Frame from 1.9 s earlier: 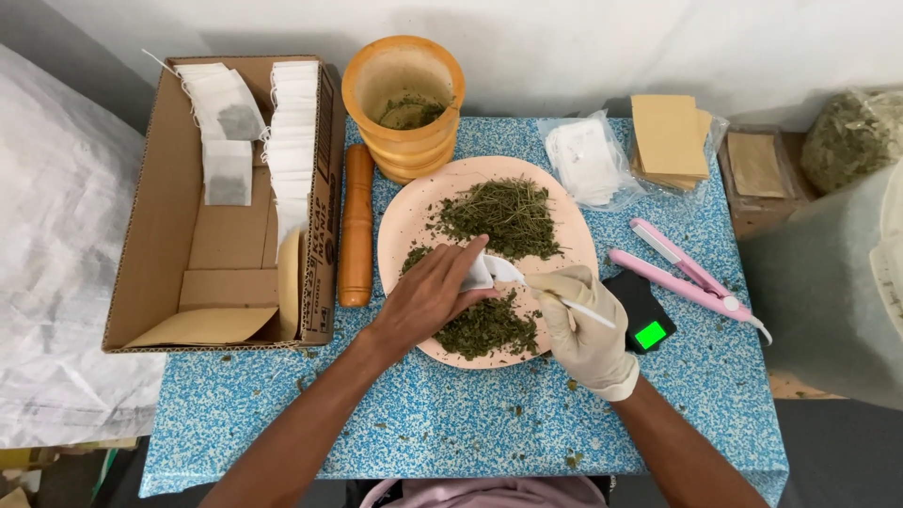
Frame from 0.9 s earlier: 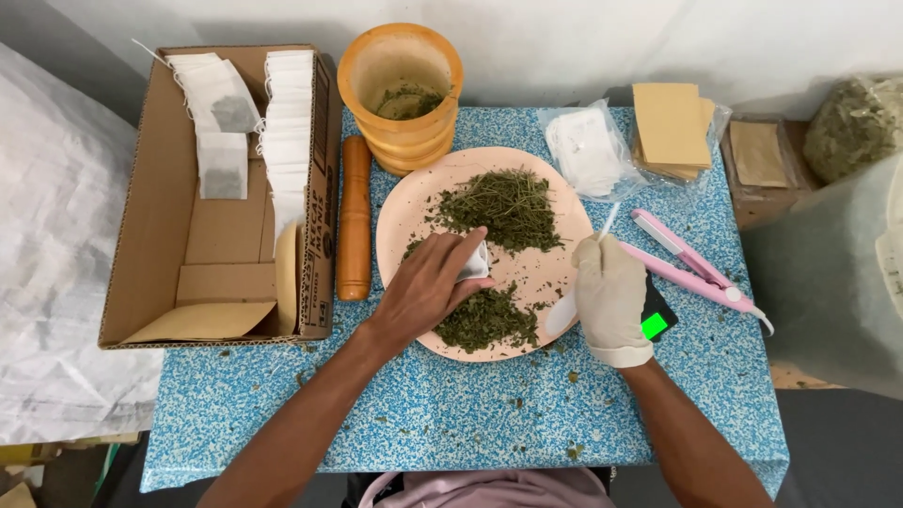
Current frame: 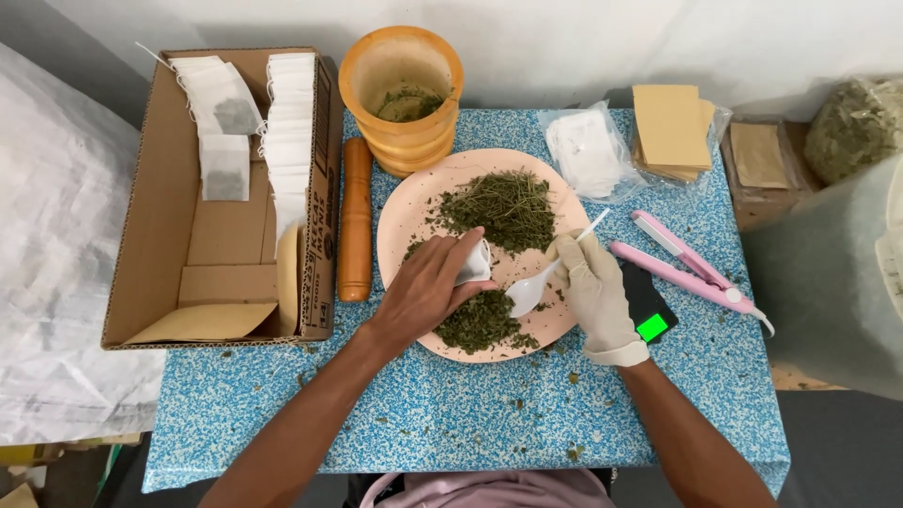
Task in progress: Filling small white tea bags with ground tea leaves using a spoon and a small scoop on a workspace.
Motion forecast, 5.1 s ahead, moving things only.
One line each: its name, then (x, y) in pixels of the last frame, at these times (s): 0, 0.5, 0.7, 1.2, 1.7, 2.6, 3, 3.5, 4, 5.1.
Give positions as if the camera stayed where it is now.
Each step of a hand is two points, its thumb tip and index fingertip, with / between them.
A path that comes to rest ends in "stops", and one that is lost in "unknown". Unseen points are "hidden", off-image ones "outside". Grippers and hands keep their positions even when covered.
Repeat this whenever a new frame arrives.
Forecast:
white plastic spoon: (550, 268) (562, 271) (541, 271) (545, 266) (568, 247) (546, 253) (543, 257) (539, 259) (529, 273) (548, 266)
left hand: (491, 286)/(482, 233) (487, 285)/(482, 232) (487, 287)/(482, 233) (491, 288)/(484, 232) (495, 290)/(485, 235) (495, 292)/(482, 233) (495, 291)/(481, 229) (495, 289)/(481, 228) (496, 288)/(486, 226) (477, 270)/(475, 230)
right hand: (566, 240)/(551, 261) (572, 243)/(563, 261) (555, 247)/(538, 265) (561, 236)/(542, 259) (606, 220)/(583, 235) (576, 241)/(549, 245) (569, 247)/(545, 250) (565, 250)/(538, 255) (533, 271)/(509, 265) (564, 266)/(541, 257)

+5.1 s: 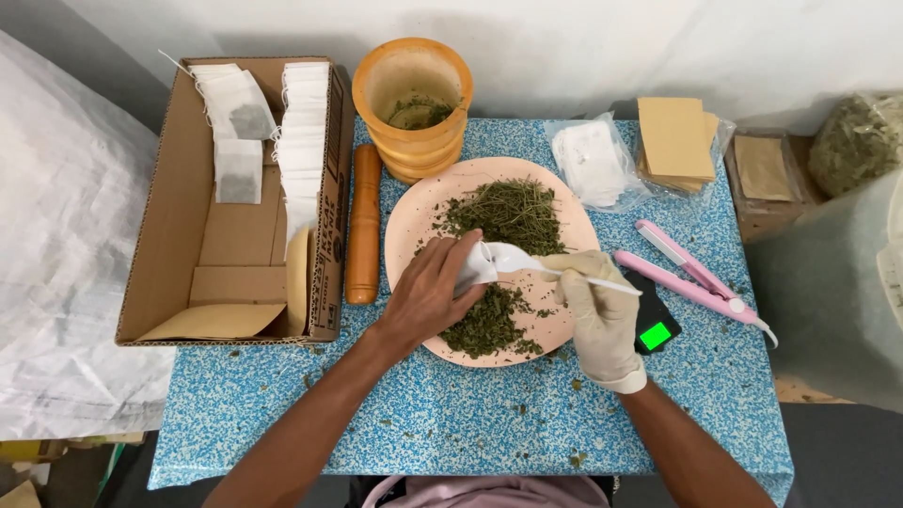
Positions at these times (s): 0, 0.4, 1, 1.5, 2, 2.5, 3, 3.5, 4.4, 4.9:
white plastic spoon: (553, 272) (547, 251) (531, 268) (536, 264) (564, 251) (566, 250) (545, 255) (511, 296) (526, 266) (541, 263)
white tea bag with ground leaves: (477, 265) (467, 255) (468, 268) (464, 268) (470, 271) (473, 271) (473, 272) (454, 271) (455, 263) (462, 272)
left hand: (483, 276)/(482, 235) (478, 267)/(472, 229) (477, 273)/(472, 233) (477, 272)/(472, 231) (482, 281)/(478, 233) (486, 282)/(482, 230) (489, 281)/(484, 224) (483, 275)/(451, 204) (478, 263)/(456, 211) (485, 276)/(463, 217)
right hand: (569, 272)/(546, 263) (567, 243)/(545, 242) (543, 254)/(525, 262) (553, 248)/(536, 257) (589, 237)/(567, 241) (596, 239)/(568, 240) (566, 249)/(542, 248) (519, 292)/(504, 289) (541, 250)/(524, 258) (555, 246)/(541, 254)

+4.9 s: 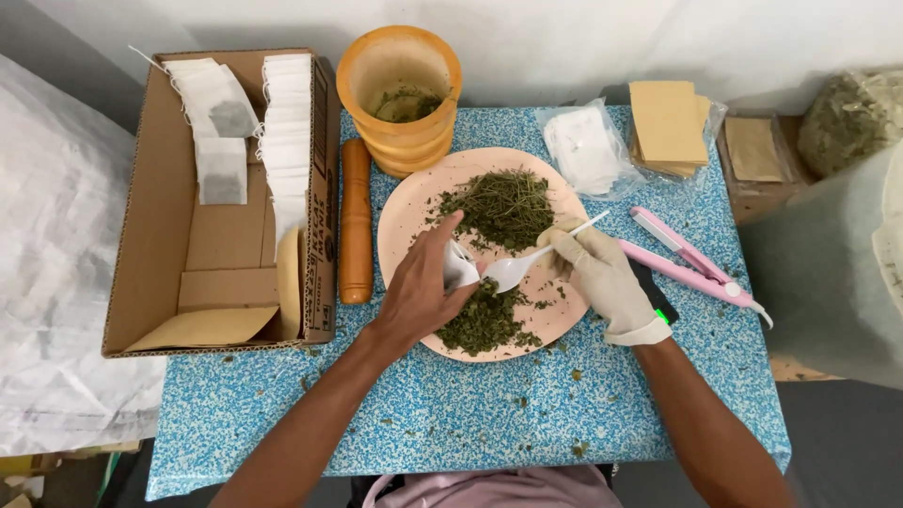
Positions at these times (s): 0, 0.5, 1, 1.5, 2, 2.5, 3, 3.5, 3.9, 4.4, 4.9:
white plastic spoon: (538, 254) (570, 236) (553, 244) (555, 247) (535, 303) stops
white tea bag with ground leaves: (459, 267) (467, 273) (467, 273) (464, 268) (459, 267) (470, 274) (499, 274) (496, 260) (504, 260) (512, 259) (506, 251)
left hand: (483, 269)/(458, 210) (499, 282)/(475, 212) (496, 284)/(475, 213) (495, 274)/(468, 205) (495, 281)/(460, 214) (486, 297)/(474, 231) (478, 260)/(481, 264) (473, 253)/(473, 260) (481, 262)/(485, 267) (482, 265)/(483, 270) (489, 274)/(486, 275)
right hand: (552, 236)/(537, 245) (600, 219)/(580, 224) (576, 236)/(556, 237) (572, 241)/(553, 253) (562, 329)/(531, 275) (489, 278)/(495, 278) (515, 262)/(512, 249) (499, 279)/(509, 260) (483, 274)/(492, 259) (499, 275)/(505, 263) (497, 265)/(506, 251)

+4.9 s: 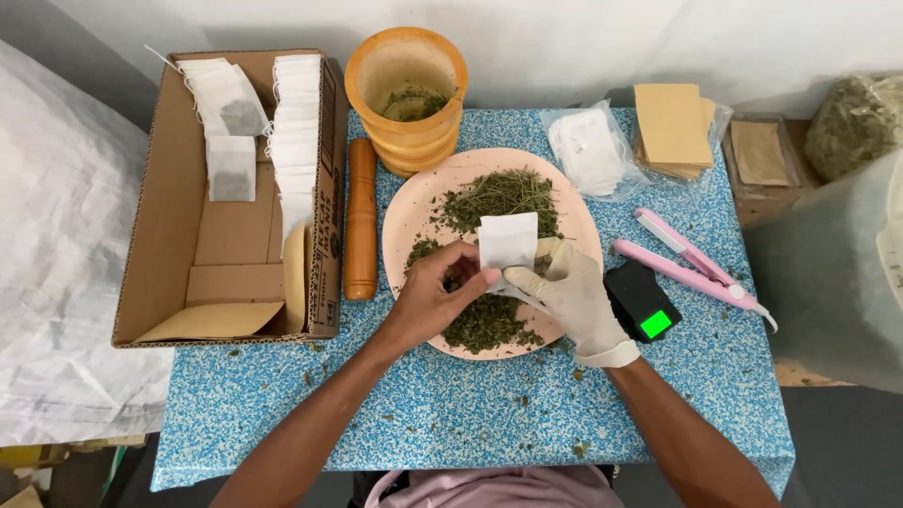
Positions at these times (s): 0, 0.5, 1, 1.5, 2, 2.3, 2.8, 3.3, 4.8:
white tea bag with ground leaves: (508, 251) (499, 257) (502, 265) (510, 276) (638, 272) (639, 273) (638, 273) (639, 272) (289, 152)
left hand: (491, 274)/(488, 275) (492, 262)/(495, 276) (496, 265)/(490, 290) (497, 279)/(494, 291) (493, 278)/(500, 273) (486, 270)/(491, 268) (488, 270)/(492, 271) (488, 271)/(492, 270) (278, 149)/(276, 145)
right hand: (499, 265)/(508, 252) (495, 266)/(496, 263) (495, 265)/(497, 257) (520, 244)/(519, 235) (662, 249)/(657, 250) (677, 255)/(694, 228) (656, 272)/(691, 267) (659, 271)/(682, 269) (299, 142)/(292, 133)

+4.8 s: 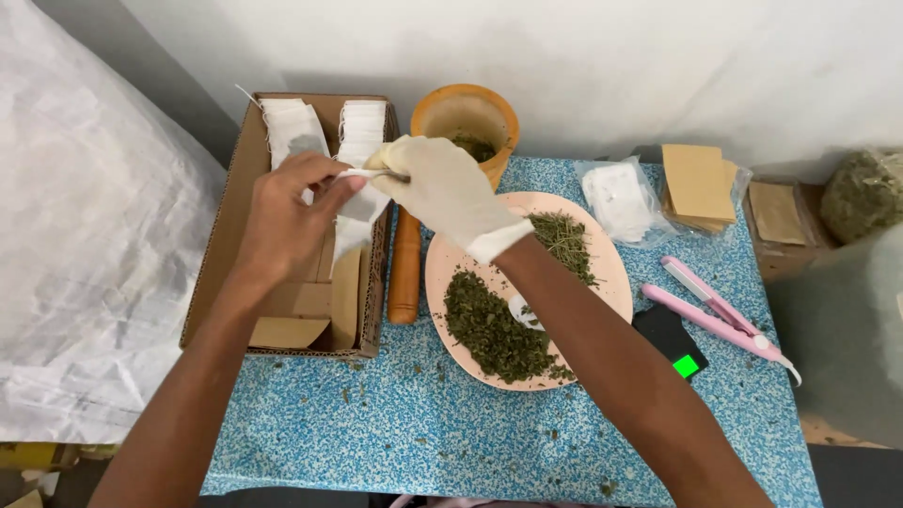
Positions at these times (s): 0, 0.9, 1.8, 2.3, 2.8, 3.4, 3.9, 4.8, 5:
white tea bag with ground leaves: (365, 183) (347, 219) (348, 227) (352, 209) (358, 210) hidden hidden hidden hidden
empty white tea bag: hidden hidden hidden hidden hidden hidden hidden (666, 247) (638, 265)
left hand: (360, 180)/(358, 177) (340, 238)/(339, 243) (335, 222)/(342, 219) (326, 213)/(335, 218) (429, 233)/(424, 241) (619, 250)/(611, 246) (615, 225)/(615, 224) (656, 229)/(649, 221) (640, 272)/(624, 262)
right hand: (375, 175)/(368, 167) (350, 196)/(365, 203) (349, 224)/(357, 204) (362, 197)/(370, 198) (490, 274)/(486, 275) (642, 246)/(640, 241) (622, 235)/(629, 234) (684, 253)/(684, 246) (676, 252)/(673, 243)

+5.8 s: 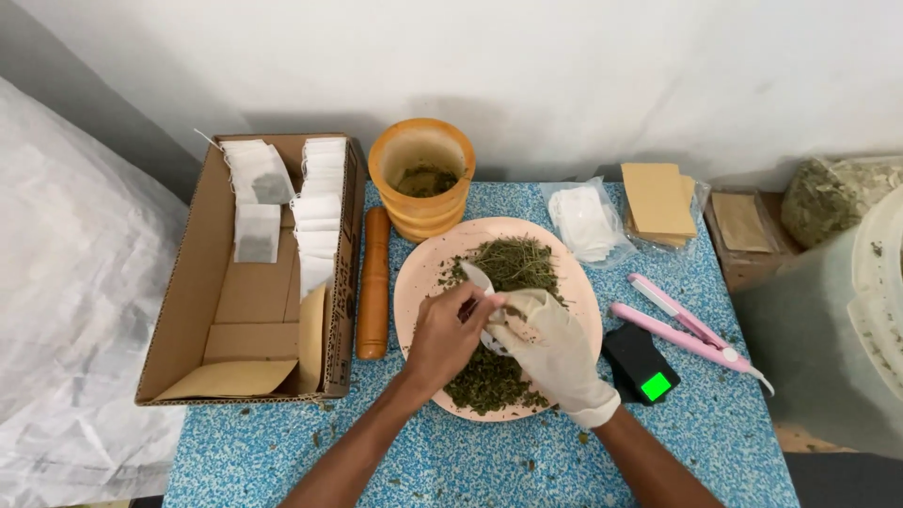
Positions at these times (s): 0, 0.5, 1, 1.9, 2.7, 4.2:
empty white tea bag: (481, 289) (478, 290) (480, 301) (482, 300) (503, 308) (521, 314)
left hand: (499, 299)/(493, 318) (502, 301)/(499, 313) (504, 312)/(498, 321) (501, 313)/(497, 326) (498, 318)/(492, 309) (492, 313)/(506, 302)
right hand: (492, 321)/(494, 298) (505, 312)/(499, 300) (499, 325)/(486, 317) (518, 324)/(497, 306) (499, 318)/(508, 304) (510, 320)/(512, 302)

